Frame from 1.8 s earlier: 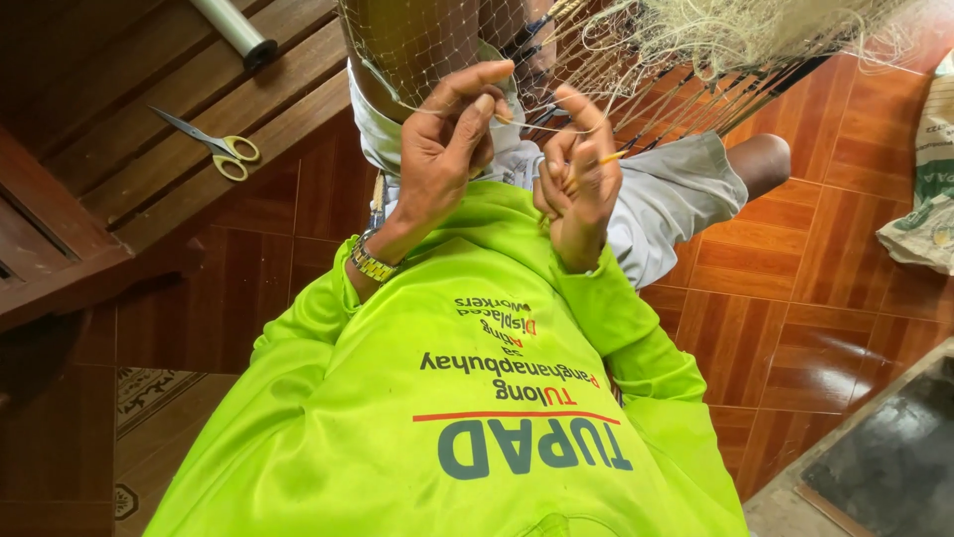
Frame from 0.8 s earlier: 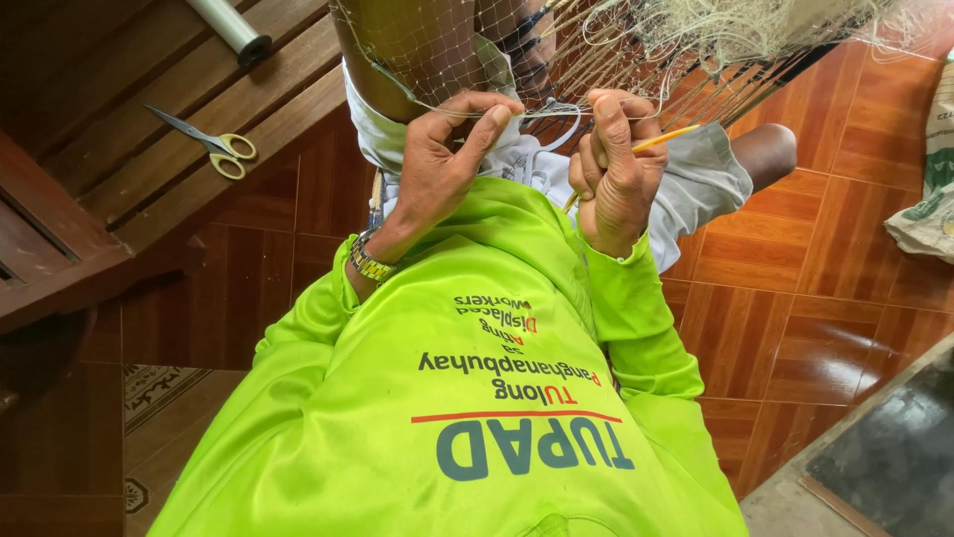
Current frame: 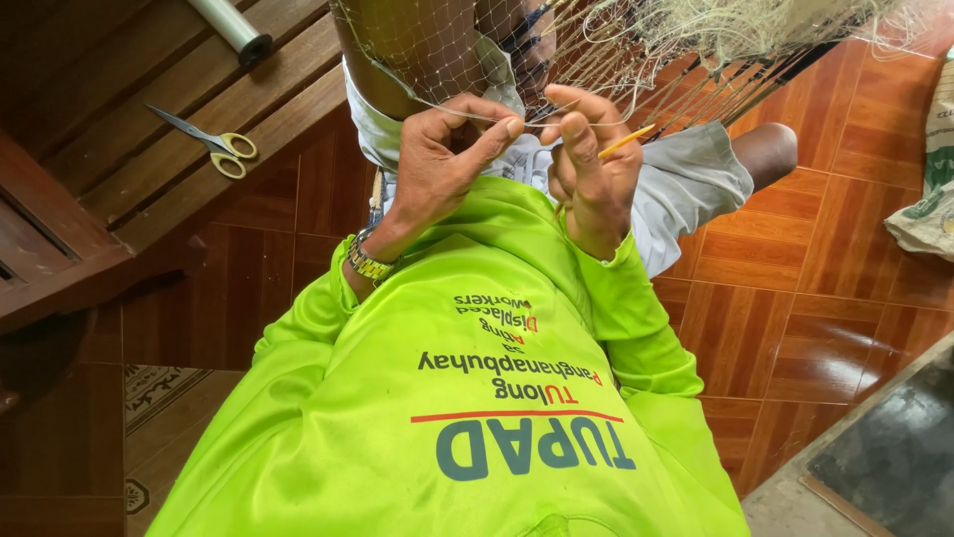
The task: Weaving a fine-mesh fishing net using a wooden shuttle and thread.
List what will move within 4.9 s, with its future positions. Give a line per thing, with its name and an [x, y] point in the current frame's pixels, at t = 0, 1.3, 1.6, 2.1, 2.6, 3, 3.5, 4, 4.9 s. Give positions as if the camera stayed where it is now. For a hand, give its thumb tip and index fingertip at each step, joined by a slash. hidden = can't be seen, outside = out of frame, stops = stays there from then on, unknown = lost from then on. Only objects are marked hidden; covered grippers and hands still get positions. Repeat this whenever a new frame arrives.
wooden netting shuttle: [611, 151] [527, 196] [526, 194] [514, 180] [641, 133] [635, 161] [650, 174] [621, 157] [564, 139]
fine-mesh fishing net: [435, 54] [422, 53] [421, 52] [420, 55] [431, 58] [436, 63] [467, 54] [441, 52] [435, 51]
left hand: [518, 125]/[518, 125] [511, 108]/[519, 116] [510, 106]/[518, 117] [509, 114]/[514, 116] [512, 119]/[515, 121] [508, 122]/[512, 128] [536, 127]/[537, 130] [521, 114]/[525, 120] [529, 123]/[531, 133]
right hand: [575, 119]/[554, 91] [496, 187]/[495, 181] [497, 185]/[496, 181] [494, 185]/[495, 166] [611, 97]/[600, 92] [611, 125]/[599, 119] [636, 131]/[622, 134] [624, 161]/[605, 144] [562, 151]/[557, 150]

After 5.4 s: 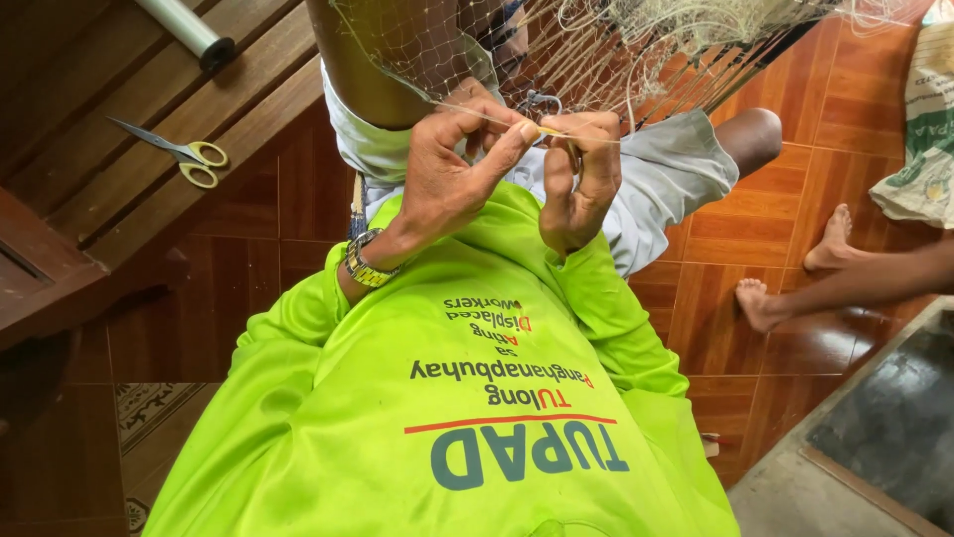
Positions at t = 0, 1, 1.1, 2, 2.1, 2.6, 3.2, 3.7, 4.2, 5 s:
wooden netting shuttle: [552, 133] [608, 178] [623, 189] [652, 206] [639, 182] [655, 285] [607, 199] [607, 273] [563, 269] [532, 127]
fine-mesh fishing net: [425, 52] [464, 70] [469, 73] [497, 78] [494, 83] [489, 101] [484, 59] [433, 36] [412, 52] [419, 55]
left hand: [533, 129]/[529, 139] [579, 156]/[580, 148] [574, 151]/[580, 145] [590, 146]/[595, 142] [570, 137]/[576, 134] [562, 162]/[566, 163] [562, 130]/[561, 133] [516, 96]/[523, 98] [495, 105]/[499, 112] [505, 120]/[506, 126]
right hand: [559, 148]/[546, 128] [584, 180]/[574, 177] [619, 194]/[592, 189] [661, 204]/[621, 255] [639, 187]/[637, 178] [657, 289]/[635, 281] [616, 204]/[596, 193] [615, 268]/[586, 272] [570, 268]/[551, 263] [544, 143]/[537, 130]

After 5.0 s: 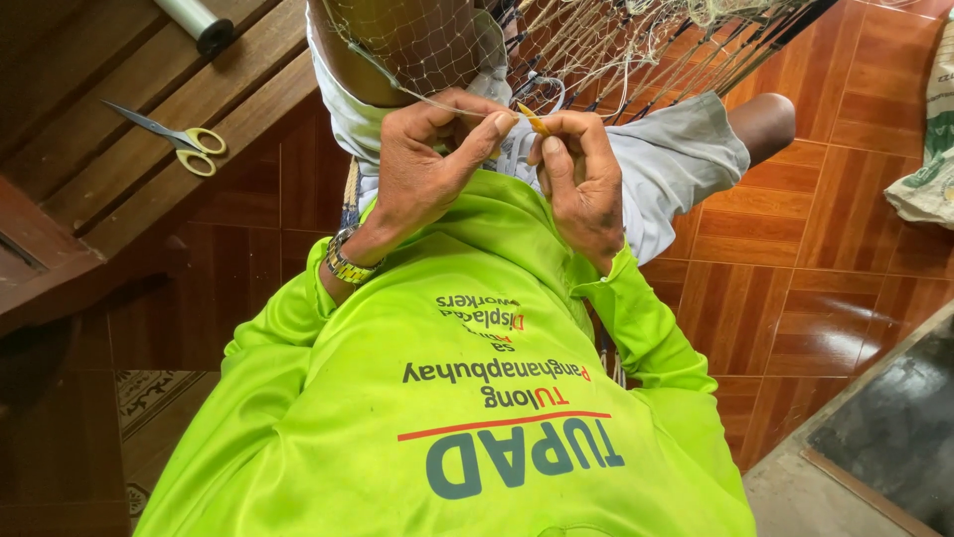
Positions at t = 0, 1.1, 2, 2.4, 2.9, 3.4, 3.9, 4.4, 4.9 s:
wooden netting shuttle: [537, 124] [516, 146] [510, 137] [490, 123] [508, 151] [543, 295] [579, 214] [515, 237] [513, 227]
fine-mesh fishing net: [417, 45] [414, 47] [409, 47] [396, 46] [437, 33] [433, 45] [416, 37] stops
left hand: [507, 117]/[509, 123] [502, 138]/[504, 137] [500, 144]/[505, 121] [477, 115]/[489, 98] [519, 147]/[533, 125] [526, 136]/[532, 116] [516, 121]/[526, 117] [517, 119]/[529, 119] [511, 112]/[516, 122]
right hand: [549, 142]/[542, 128] [538, 149]/[539, 131] [473, 167]/[541, 38] [533, 291]/[585, 174] [493, 161]/[494, 139] [555, 342]/[554, 326] [545, 205]/[537, 168] [505, 223]/[489, 213] [507, 213]/[491, 199]

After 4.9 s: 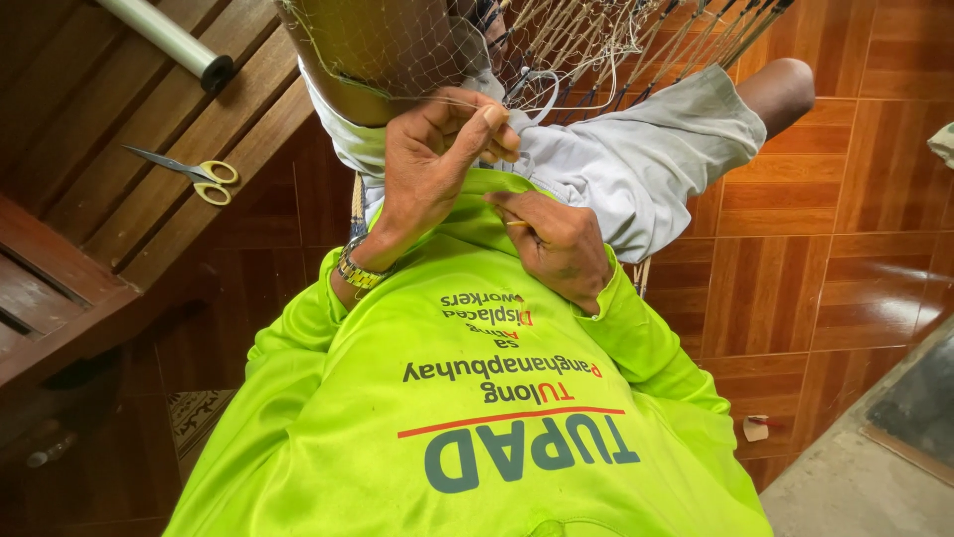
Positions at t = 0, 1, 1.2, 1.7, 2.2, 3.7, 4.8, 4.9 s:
wooden netting shuttle: [516, 224] [570, 127] [563, 140] [512, 139] [488, 166] [622, 232] [510, 147] [519, 165]
fine-mesh fishing net: [388, 48] [378, 48] [384, 57] [387, 67] [390, 51] [357, 10] [361, 31] [361, 32]
left hand: [496, 111]/[503, 120] [466, 110]/[474, 118] [482, 122]/[483, 133] [482, 146]/[480, 154] [487, 152]/[494, 154] [466, 80]/[497, 116] [472, 103]/[479, 108] [472, 100]/[479, 108]
right hand: [508, 210]/[490, 198] [575, 146]/[563, 111] [569, 158]/[566, 144] [528, 147]/[518, 148] [499, 192]/[529, 162] [643, 236]/[606, 215] [520, 157]/[506, 145] [513, 167]/[522, 128]

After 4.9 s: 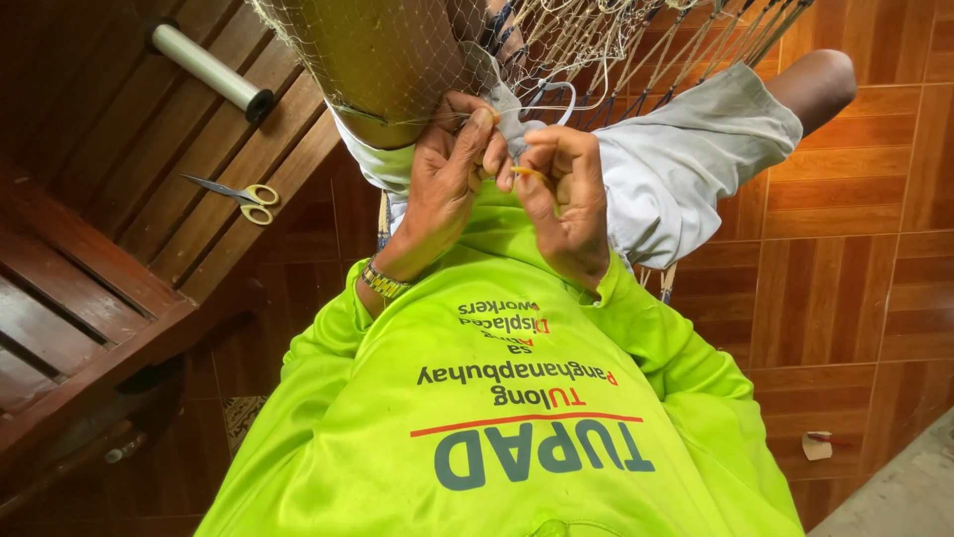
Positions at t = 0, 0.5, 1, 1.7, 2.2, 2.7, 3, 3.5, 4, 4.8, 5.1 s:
wooden netting shuttle: [531, 175] [550, 190] [606, 222] [511, 143] [510, 190] [537, 255] [629, 291] [542, 251] [506, 245] [484, 226] [486, 231]
fine-mesh fishing net: [379, 60] [377, 65] [381, 69] [382, 66] [379, 68] [381, 81] [380, 78] [377, 67] stops
left hand: [483, 115]/[491, 122] [476, 116]/[482, 123] [461, 110]/[473, 116] [483, 131]/[490, 132] [479, 124]/[486, 128] [466, 118]/[480, 125] [467, 112]/[486, 123] [465, 106]/[481, 111] [480, 121]/[495, 122] [502, 128]/[512, 127] [486, 121]/[491, 133]
right hand: [525, 177]/[532, 139] [567, 200]/[545, 181] [603, 281]/[626, 257] [525, 151]/[516, 146] [508, 191]/[497, 165] [543, 329]/[535, 324] [669, 307]/[642, 284] [519, 255]/[498, 241] [500, 244]/[491, 237] [484, 225]/[486, 218] [500, 236]/[472, 222]

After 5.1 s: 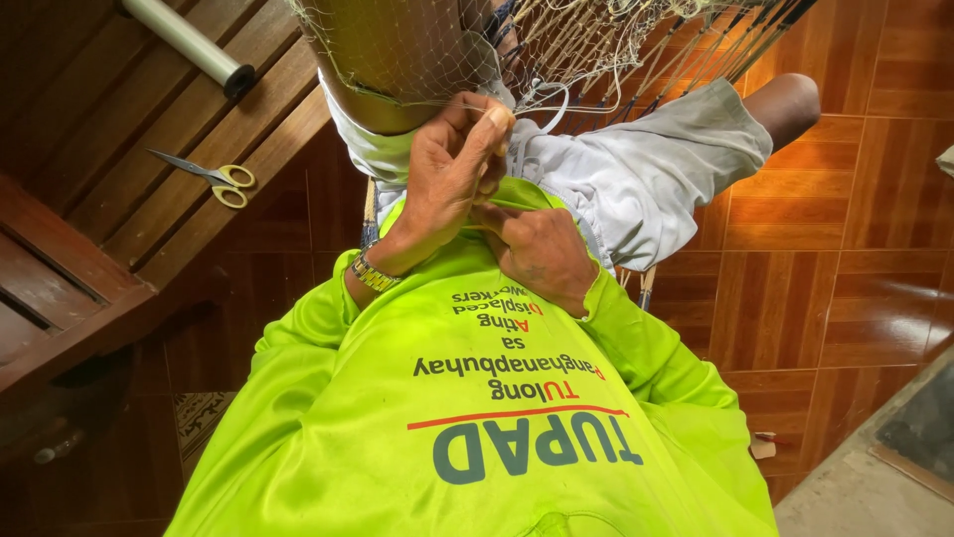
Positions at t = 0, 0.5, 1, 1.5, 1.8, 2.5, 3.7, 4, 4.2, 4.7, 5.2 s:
wooden netting shuttle: [481, 227] [478, 233] [543, 199] [549, 152] [518, 146] [511, 162] [652, 168] [648, 172] [684, 217] [536, 245] [528, 175]
fine-mesh fishing net: [394, 51] [393, 51] [384, 9] [394, 45] [387, 48] [397, 52] [390, 46] [392, 41] [395, 43] [389, 40] [385, 41]
left hand: [501, 114]/[503, 127] [483, 104]/[487, 124] [487, 113]/[492, 122] [488, 141]/[496, 144] [491, 141]/[500, 147] [503, 158]/[506, 163] [488, 123]/[499, 126] [492, 121]/[502, 124] [495, 125]/[504, 132] [471, 108]/[486, 111] [464, 106]/[479, 104]
right hand: [495, 233]/[469, 217] [500, 240]/[472, 220] [513, 216]/[508, 174] [555, 157]/[533, 133] [533, 154]/[509, 132] [499, 181]/[551, 171] [707, 201]/[685, 175] [695, 199]/[671, 181] [724, 259]/[708, 230] [533, 207]/[508, 203] [547, 178]/[525, 163]

